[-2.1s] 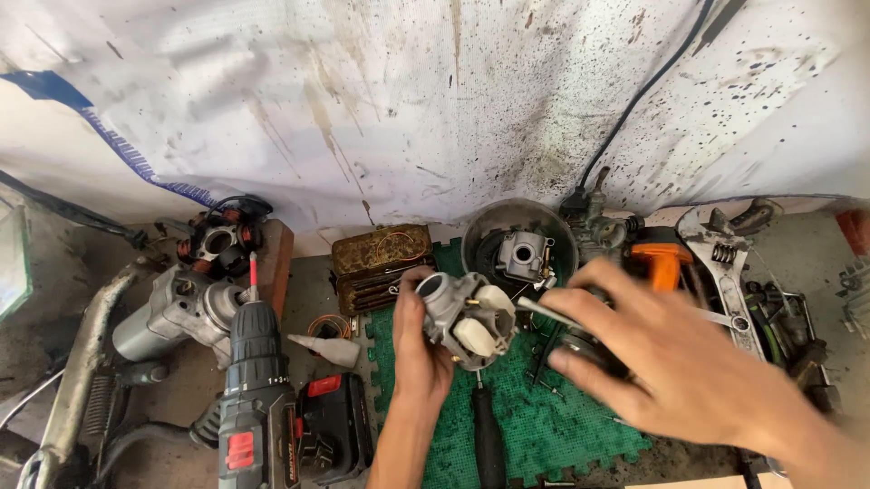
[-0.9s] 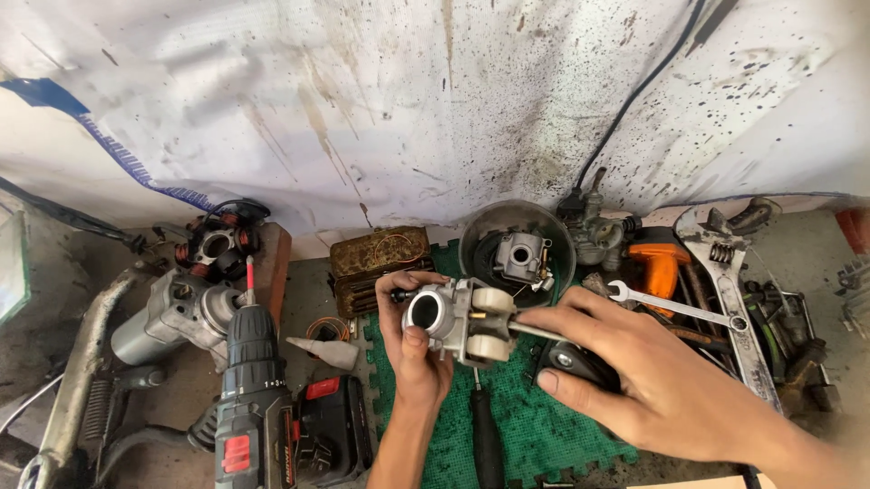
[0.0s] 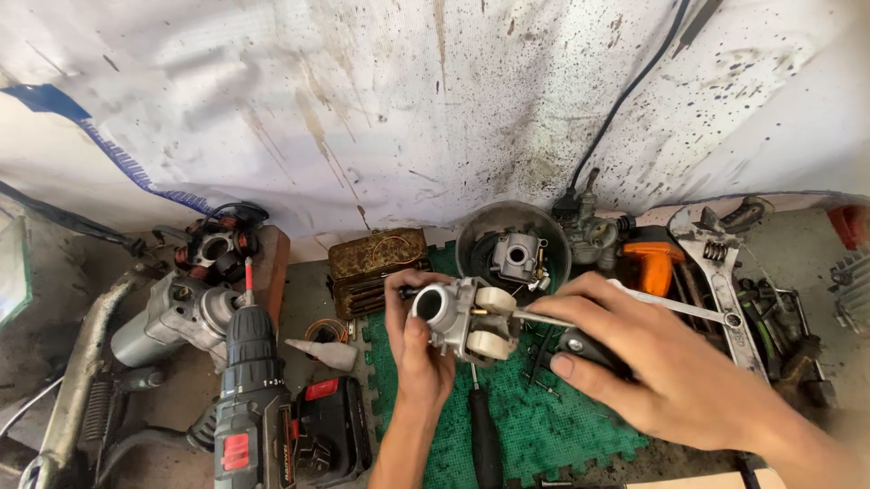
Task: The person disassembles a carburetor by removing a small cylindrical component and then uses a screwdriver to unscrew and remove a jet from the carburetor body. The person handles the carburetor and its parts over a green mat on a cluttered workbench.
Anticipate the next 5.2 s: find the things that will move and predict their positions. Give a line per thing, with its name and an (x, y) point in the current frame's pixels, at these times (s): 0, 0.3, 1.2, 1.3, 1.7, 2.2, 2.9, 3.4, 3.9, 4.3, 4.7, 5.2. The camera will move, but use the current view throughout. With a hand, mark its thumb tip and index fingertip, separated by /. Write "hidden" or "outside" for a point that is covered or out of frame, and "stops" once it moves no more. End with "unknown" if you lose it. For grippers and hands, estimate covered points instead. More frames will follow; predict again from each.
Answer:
black folding screwdriver multi-tool: (586, 348) (583, 349) (581, 349) (582, 361) (646, 277) (582, 352) (586, 357) (610, 327) (592, 362) (590, 359) (591, 362) (654, 276)
left hand: (416, 319)/(423, 283) (417, 339)/(410, 290) (425, 358)/(397, 298) (420, 346)/(407, 290) (431, 289)/(442, 279) (412, 332)/(412, 285) (420, 347)/(410, 290) (422, 313)/(438, 281) (423, 348)/(408, 290) (418, 351)/(405, 289) (422, 356)/(406, 294) (433, 320)/(435, 285)
right hand: (561, 367)/(541, 312) (562, 365)/(534, 322) (553, 363)/(524, 315) (553, 379)/(523, 330) (584, 334)/(533, 314) (554, 368)/(527, 320) (556, 374)/(526, 325) (603, 337)/(550, 332) (558, 381)/(531, 324) (555, 375)/(526, 324) (558, 381)/(531, 330) (591, 344)/(562, 326)

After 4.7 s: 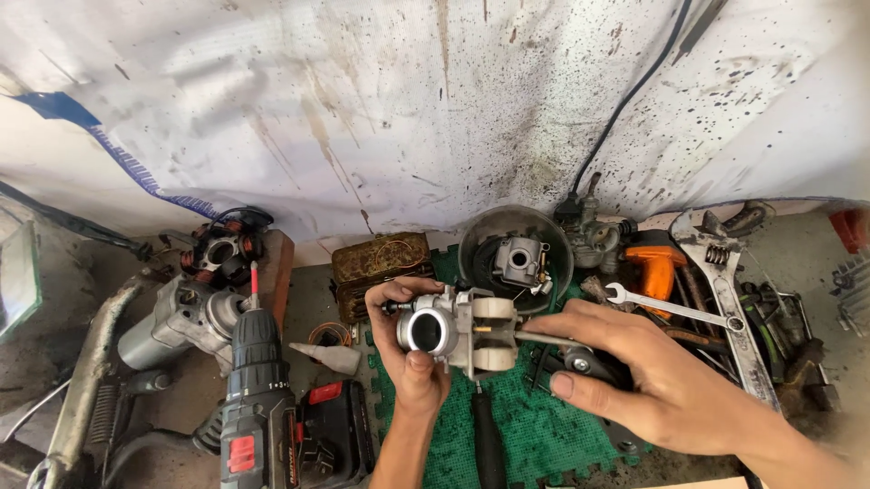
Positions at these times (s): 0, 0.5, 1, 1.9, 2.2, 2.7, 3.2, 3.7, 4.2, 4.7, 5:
silver carburetor with white floats: (457, 331) (472, 332) (452, 329) (464, 334) (466, 323) (465, 336) (467, 331) (475, 327) (471, 331) (474, 335) (476, 338)
black folding screwdriver multi-tool: (590, 364) (653, 277) (583, 374) (586, 355) (615, 325) (590, 340) (585, 334) (572, 342) (583, 327) (558, 348) (555, 357)
left hand: (421, 358)/(406, 296) (432, 322)/(434, 287) (415, 358)/(403, 295) (426, 353)/(412, 293) (431, 319)/(428, 284) (449, 367)/(418, 300) (455, 355)/(421, 297) (437, 296)/(440, 283) (465, 339)/(431, 294) (462, 308)/(448, 298) (447, 300)/(447, 297)
right hand: (557, 383)/(530, 332) (590, 346)/(561, 327) (551, 396)/(526, 339) (561, 386)/(532, 328) (611, 340)/(550, 329) (545, 347)/(544, 335) (543, 346)/(543, 325) (535, 337)/(542, 314) (545, 345)/(542, 329) (541, 351)/(545, 324) (537, 351)/(536, 326)

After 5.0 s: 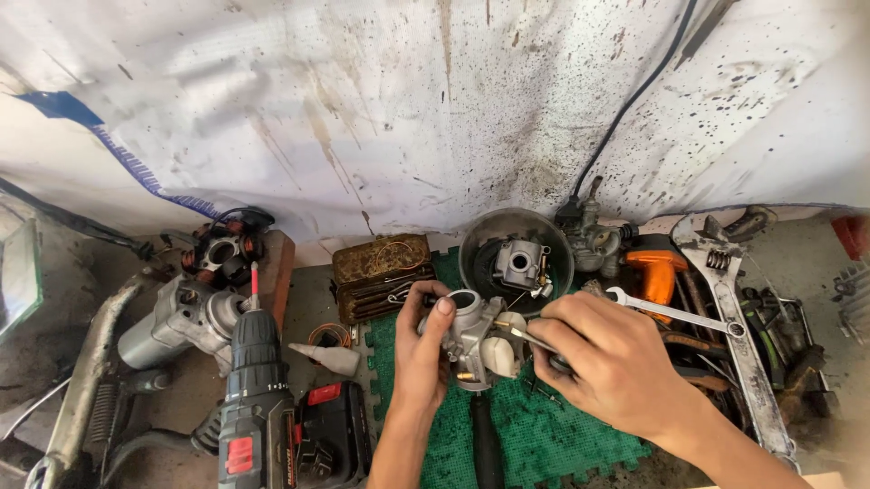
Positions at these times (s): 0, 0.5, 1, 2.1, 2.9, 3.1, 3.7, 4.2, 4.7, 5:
silver carburetor with white floats: (476, 338) (469, 333) (476, 336) (470, 334) (465, 365) (466, 370) (473, 362) (476, 356) (471, 349) (477, 353)
black folding screwdriver multi-tool: (556, 359) (579, 340) (555, 358) (573, 355) (574, 373) (569, 378) (548, 370) (553, 366) (561, 360) (560, 370)
left hand: (447, 300)/(448, 297) (446, 332)/(428, 295) (447, 295)/(452, 294) (448, 332)/(429, 294) (450, 371)/(428, 326) (451, 361)/(435, 332) (448, 325)/(448, 325) (453, 319)/(451, 319) (446, 324)/(440, 311) (454, 318)/(450, 315)
right hand: (538, 352)/(537, 327) (537, 351)/(542, 331) (537, 352)/(539, 328) (540, 354)/(544, 328) (533, 379)/(539, 366) (530, 387)/(538, 371) (525, 373)/(528, 350) (531, 368)/(538, 345) (531, 362)/(535, 338) (538, 369)/(536, 345)

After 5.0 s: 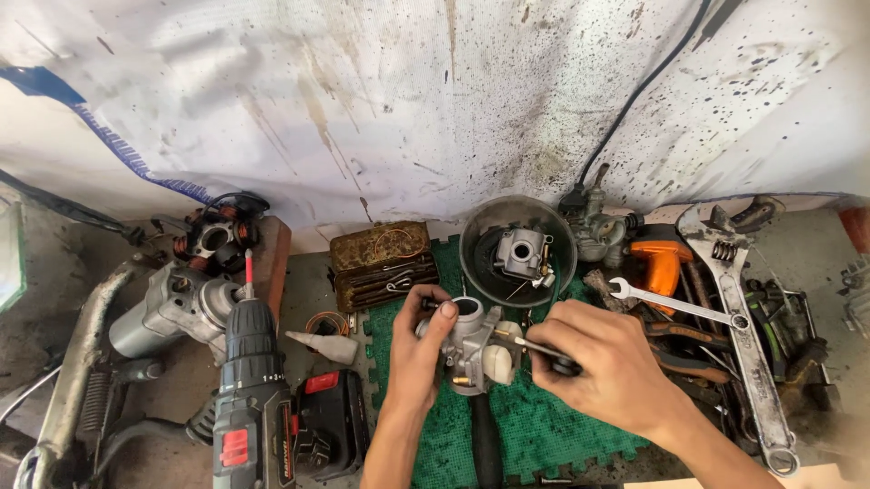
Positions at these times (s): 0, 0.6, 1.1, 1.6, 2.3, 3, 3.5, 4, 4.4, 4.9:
black folding screwdriver multi-tool: (560, 361) (580, 349) (574, 347) (577, 342) (580, 343) (572, 364) (577, 360) stops
left hand: (452, 308)/(448, 305) (452, 325)/(434, 298) (453, 303)/(447, 298) (455, 311)/(440, 294) (454, 316)/(438, 296) (446, 334)/(432, 310) (449, 348)/(427, 306) (459, 322)/(434, 297) (450, 326)/(431, 295) (447, 340)/(424, 298)
right hand: (538, 360)/(536, 336) (538, 354)/(540, 337) (538, 348)/(546, 324) (538, 344)/(544, 328) (537, 338)/(544, 326) (531, 358)/(535, 347) (535, 358)/(539, 344) (540, 353)/(546, 330) (544, 351)/(546, 338) (537, 355)/(539, 338)

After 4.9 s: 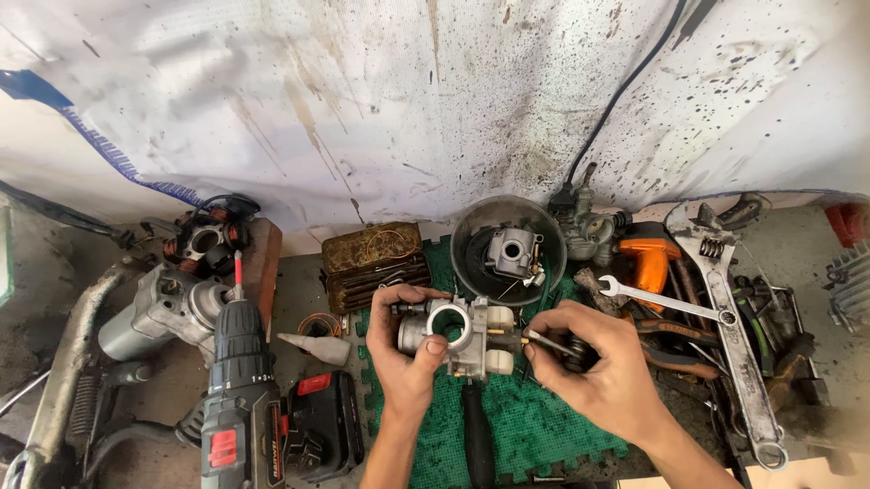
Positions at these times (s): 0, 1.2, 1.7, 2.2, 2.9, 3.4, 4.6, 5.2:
silver carburetor with white floats: (458, 337) (446, 338) (450, 351) (466, 346) (476, 350) (475, 355) (442, 365) (457, 355)
black folding screwdriver multi-tool: (571, 352) (597, 358) (608, 356) (625, 387) (623, 389) (617, 388) (582, 241) (580, 238)
small brass carburetor jet: (522, 340) (535, 346) (546, 341) (557, 363) (557, 364) (555, 369) (545, 251) hidden
left hand: (440, 338)/(418, 297) (405, 338)/(404, 299) (387, 319)/(425, 302) (403, 290)/(458, 286) (417, 288)/(477, 296) (417, 290)/(484, 297) (391, 316)/(439, 317) (408, 310)/(449, 305)
right hand: (531, 353)/(533, 336) (550, 358)/(554, 343) (560, 355)/(568, 333) (572, 364)/(586, 343) (571, 368)/(587, 348) (566, 375)/(583, 349) (559, 251)/(566, 237) (558, 250)/(559, 235)

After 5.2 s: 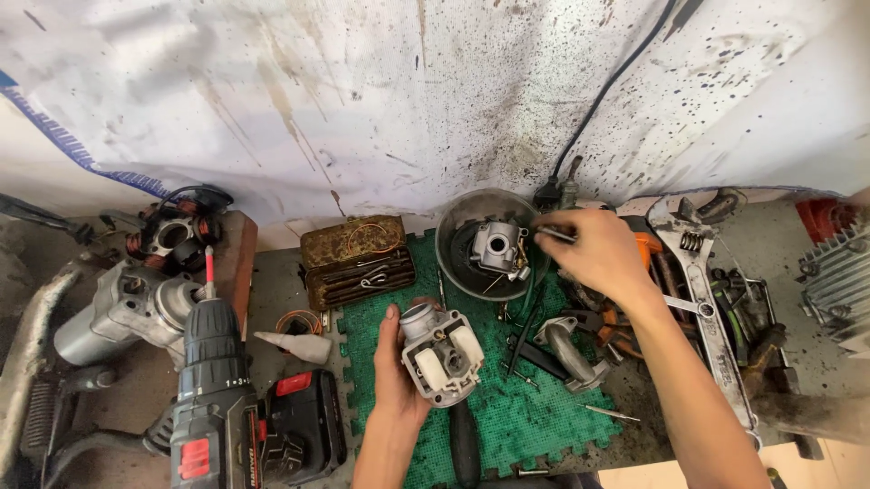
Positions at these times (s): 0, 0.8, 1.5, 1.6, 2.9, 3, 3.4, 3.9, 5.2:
silver carburetor with white floats: (439, 353) (483, 329) (480, 345) (480, 345) (467, 344) (468, 345) (468, 337) (453, 319) (514, 194)
black folding screwdriver multi-tool: (560, 234) (577, 378) (580, 395) (579, 393) (550, 355) (552, 350) (562, 357) (520, 360) (499, 350)
left hand: (389, 309)/(430, 302) (416, 263)/(481, 265) (418, 273)/(494, 277) (423, 271)/(498, 279) (491, 405)/(477, 289) (496, 405)/(482, 296) (497, 378)/(459, 271) (464, 323)/(441, 276) (496, 181)/(482, 138)
right hand: (539, 245)/(540, 230) (525, 381)/(541, 323) (521, 404)/(544, 352) (520, 400)/(543, 348) (503, 379)/(509, 330) (506, 377)/(505, 325) (533, 357)/(535, 333) (510, 332)/(514, 327) (505, 234)/(568, 175)

